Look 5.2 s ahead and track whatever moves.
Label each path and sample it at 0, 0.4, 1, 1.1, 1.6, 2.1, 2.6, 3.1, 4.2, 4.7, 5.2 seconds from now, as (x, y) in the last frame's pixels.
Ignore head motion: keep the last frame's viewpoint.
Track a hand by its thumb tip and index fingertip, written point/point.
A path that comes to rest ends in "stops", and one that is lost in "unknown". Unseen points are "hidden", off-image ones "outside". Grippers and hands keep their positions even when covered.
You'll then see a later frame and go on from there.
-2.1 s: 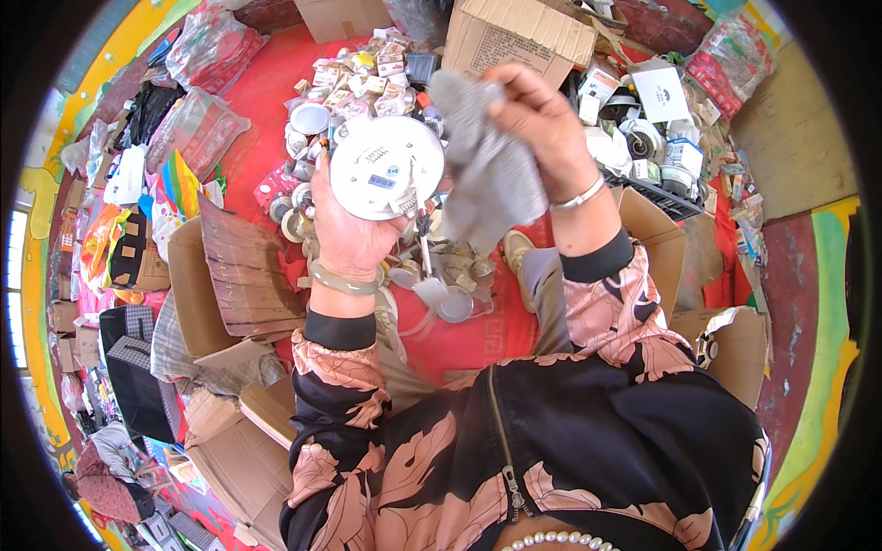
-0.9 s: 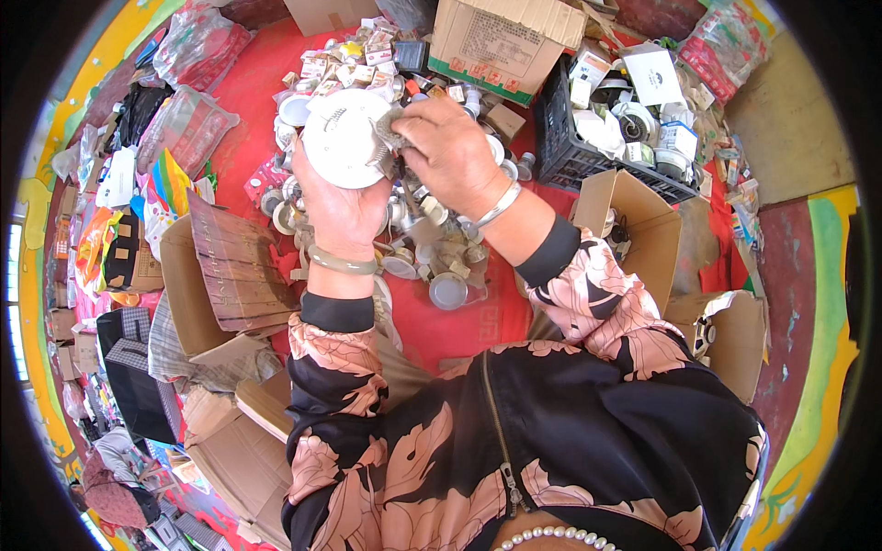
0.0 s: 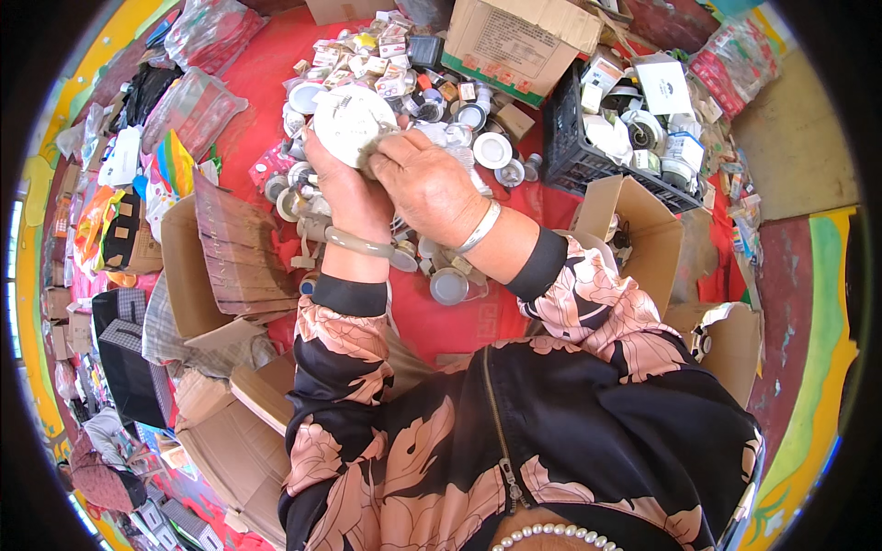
white round LED panel light: (356, 127) (349, 130) (309, 123) (316, 120) (385, 124) (399, 100) (359, 127) (376, 151) (402, 162) (361, 141) (377, 130)
gray cleaning cloth: (375, 154) (375, 157) (532, 146) (511, 149) (450, 157) (485, 84) (428, 147) (368, 149) (385, 119) (504, 91) (371, 158)
left hand: (304, 125)/(357, 89) (296, 128)/(342, 91) (258, 134)/(313, 83) (260, 134)/(322, 82) (329, 106)/(382, 77) (330, 119)/(380, 112) (291, 128)/(349, 89) (353, 129)/(386, 108) (367, 129)/(392, 109) (301, 130)/(333, 94) (336, 120)/(372, 96)
right hand: (393, 179)/(377, 164) (399, 174)/(382, 164) (518, 77)/(506, 67) (508, 69)/(493, 61) (434, 110)/(430, 82) (451, 122)/(433, 97) (440, 138)/(424, 108) (382, 164)/(362, 123) (403, 127)/(390, 94) (552, 41)/(540, 29) (395, 156)/(382, 144)

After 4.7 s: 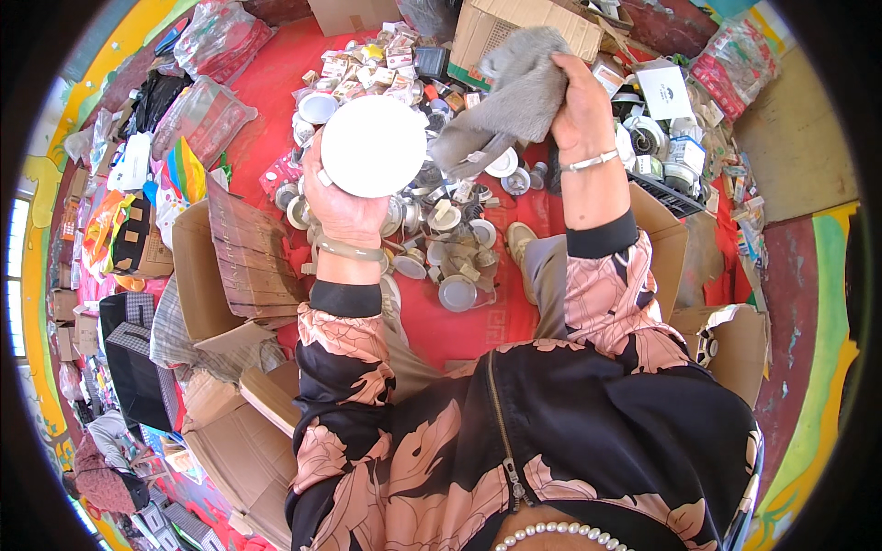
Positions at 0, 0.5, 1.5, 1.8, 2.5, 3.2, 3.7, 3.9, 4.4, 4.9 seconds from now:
white round LED panel light: (373, 146) (389, 136) (407, 160) (364, 140) (423, 167) (411, 137) (445, 162) (455, 164) (416, 139) (441, 137)
gray cleaning cloth: (510, 99) (384, 163) (428, 175) (467, 186) (474, 171) (496, 130) (448, 123) (466, 106) (493, 125) (476, 148)
left hand: (316, 135)/(347, 101) (349, 126)/(384, 104) (375, 127)/(401, 110) (316, 128)/(344, 100) (383, 139)/(414, 128) (399, 146)/(405, 136) (440, 169)/(447, 157) (445, 173)/(451, 162) (384, 165)/(403, 129) (413, 163)/(414, 143)
right hand: (554, 50)/(543, 38) (407, 161)/(394, 149) (428, 129)/(418, 114) (468, 115)/(459, 105) (457, 144)/(447, 124) (518, 85)/(521, 75) (445, 131)/(449, 104) (465, 104)/(475, 101) (520, 78)/(492, 86) (474, 105)/(464, 104)

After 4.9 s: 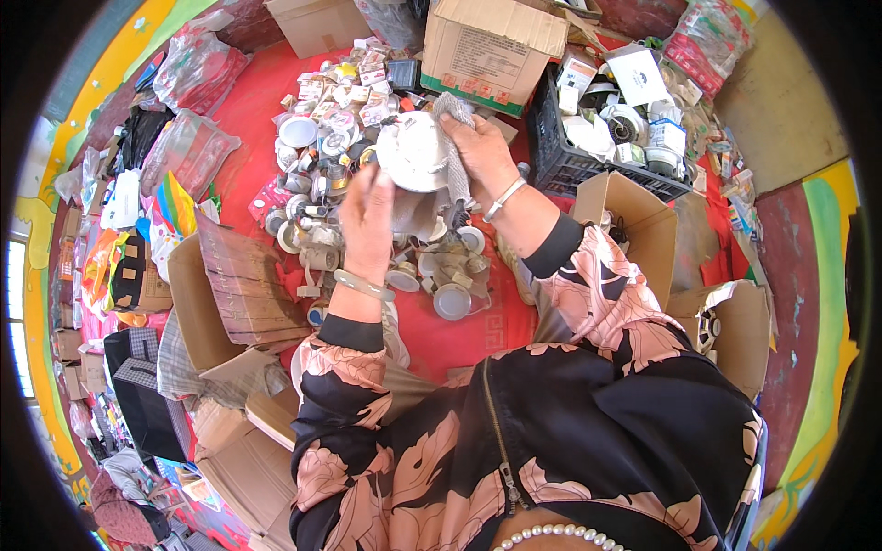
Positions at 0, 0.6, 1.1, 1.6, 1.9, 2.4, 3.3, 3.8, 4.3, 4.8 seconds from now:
white round LED panel light: (415, 152) (383, 162) (394, 171) (375, 171) (380, 173) (378, 174) (359, 162) (403, 149) (377, 187) (356, 206)
gray cleaning cloth: (449, 158) (443, 136) (422, 157) (410, 173) (420, 162) (410, 131) (490, 92) (441, 165) (415, 195) (398, 201)
left hand: (389, 181)/(388, 161) (349, 167)/(364, 141) (350, 165)/(386, 141) (335, 161)/(373, 132) (345, 163)/(373, 138) (352, 161)/(377, 140) (316, 161)/(349, 130) (254, 196)/(255, 199) (293, 303)/(271, 290) (314, 305)/(288, 284)
right hand: (443, 117)/(434, 116) (448, 100)/(432, 104) (407, 155)/(413, 119) (398, 152)/(401, 109) (413, 151)/(409, 105) (388, 169)/(373, 132) (522, 61)/(492, 59) (422, 137)/(421, 119) (396, 167)/(389, 151) (382, 183)/(371, 168)

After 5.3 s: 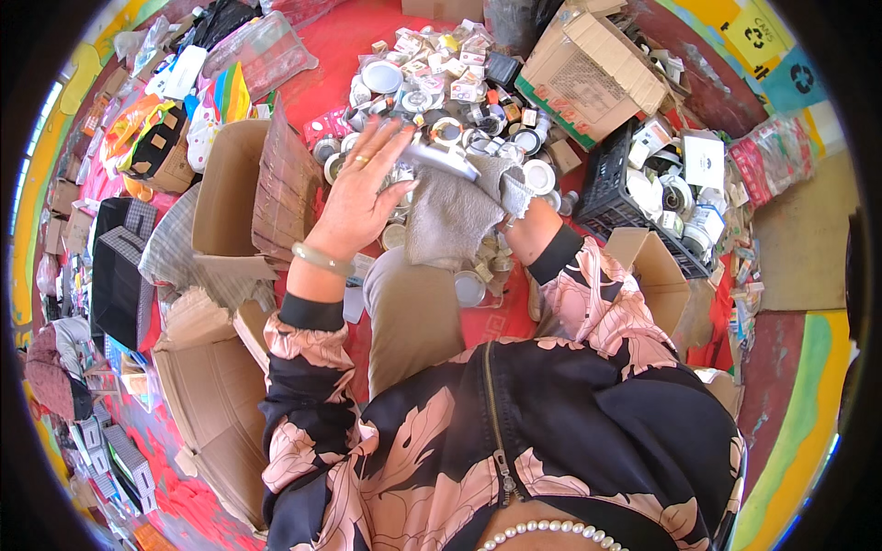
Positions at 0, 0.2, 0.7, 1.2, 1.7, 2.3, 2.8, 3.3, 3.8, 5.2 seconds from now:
white round LED panel light: (438, 158) (430, 162) (206, 117) (139, 141) (144, 134) hidden hidden hidden hidden hidden
gray cleaning cloth: (452, 214) (469, 209) (486, 186) (473, 190) (478, 181) (566, 198) (576, 201) (592, 224) (596, 232) (578, 137)
round downlight with blue-gray back: hidden hidden hidden hidden hidden (384, 131) (384, 131) (384, 131) (393, 124) (501, 88)
left hand: (408, 179)/(407, 134) (397, 150)/(396, 134) (184, 148)/(190, 138) (124, 170)/(128, 163) (132, 157)/(136, 150) (250, 221)/(252, 228) (288, 83)/(290, 79) (371, 143)/(377, 148) (374, 145)/(377, 146) (385, 83)/(417, 69)
right hand: (500, 191)/(481, 182) (510, 200)/(490, 191) (474, 152)/(461, 150) (457, 157)/(443, 154) (506, 146)/(489, 134) (588, 217)/(586, 187) (600, 169)/(582, 161) (580, 189)/(561, 193) (601, 196)/(581, 202) (601, 136)/(597, 112)

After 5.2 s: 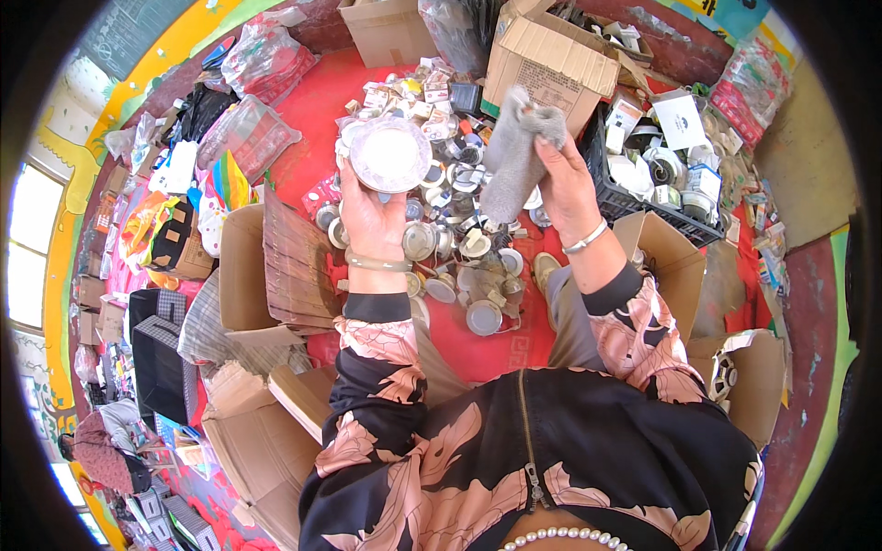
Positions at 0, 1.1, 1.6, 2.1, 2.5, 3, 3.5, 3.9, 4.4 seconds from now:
gray cleaning cloth: (520, 152) (550, 130) (450, 174) (510, 152) (487, 172) (440, 177) (429, 186) (446, 177) (470, 202)
round downlight with blue-gray back: (390, 154) (472, 160) (440, 148) (412, 150) (460, 140) (390, 163) (401, 170) (423, 157) (443, 166)
left hand: (337, 160)/(363, 137) (432, 169)/(440, 151) (412, 161)/(428, 140) (360, 164)/(383, 138) (416, 160)/(430, 149) (348, 170)/(395, 140) (386, 162)/(416, 141) (411, 161)/(426, 132) (461, 184)/(428, 133)
right hand: (538, 143)/(531, 120) (592, 94)/(568, 94) (432, 169)/(475, 118) (543, 107)/(504, 114) (489, 128)/(484, 124) (440, 206)/(422, 173) (420, 199)/(424, 142) (439, 177)/(452, 131) (456, 162)/(466, 135)

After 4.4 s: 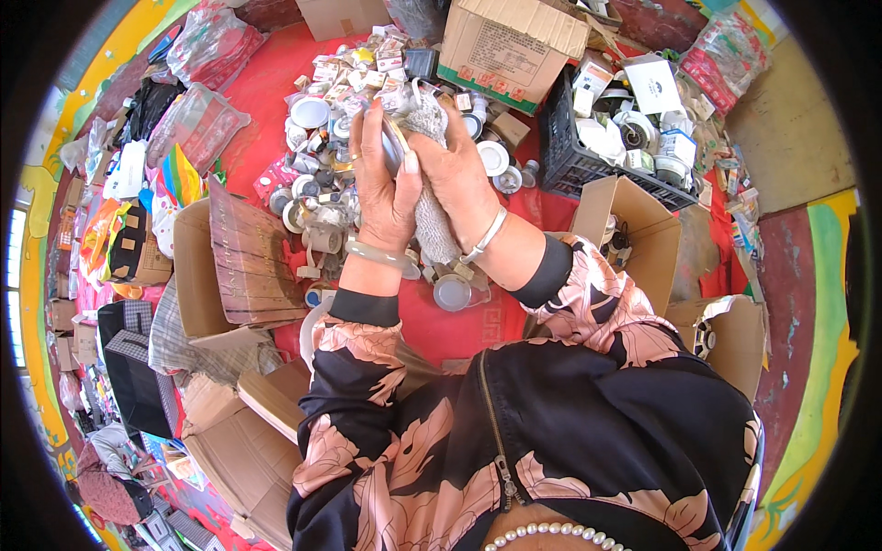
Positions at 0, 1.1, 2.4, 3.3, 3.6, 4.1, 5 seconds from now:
gray cleaning cloth: (430, 179) (443, 140) (404, 154) (409, 161) (391, 183) (407, 166) (394, 188)
round downlight with blue-gray back: (391, 146) (355, 145) (353, 152) (347, 158) (339, 152) (345, 165) (345, 156)
left hand: (418, 160)/(377, 104) (305, 141)/(343, 109) (306, 157)/(349, 124) (291, 152)/(336, 117) (281, 163)/(336, 116) (293, 155)/(336, 124) (307, 150)/(354, 122)
right hand: (411, 134)/(421, 103) (446, 99)/(433, 93) (401, 193)/(394, 144) (410, 198)/(390, 159) (379, 219)/(374, 178) (415, 188)/(392, 164) (404, 215)/(383, 187)

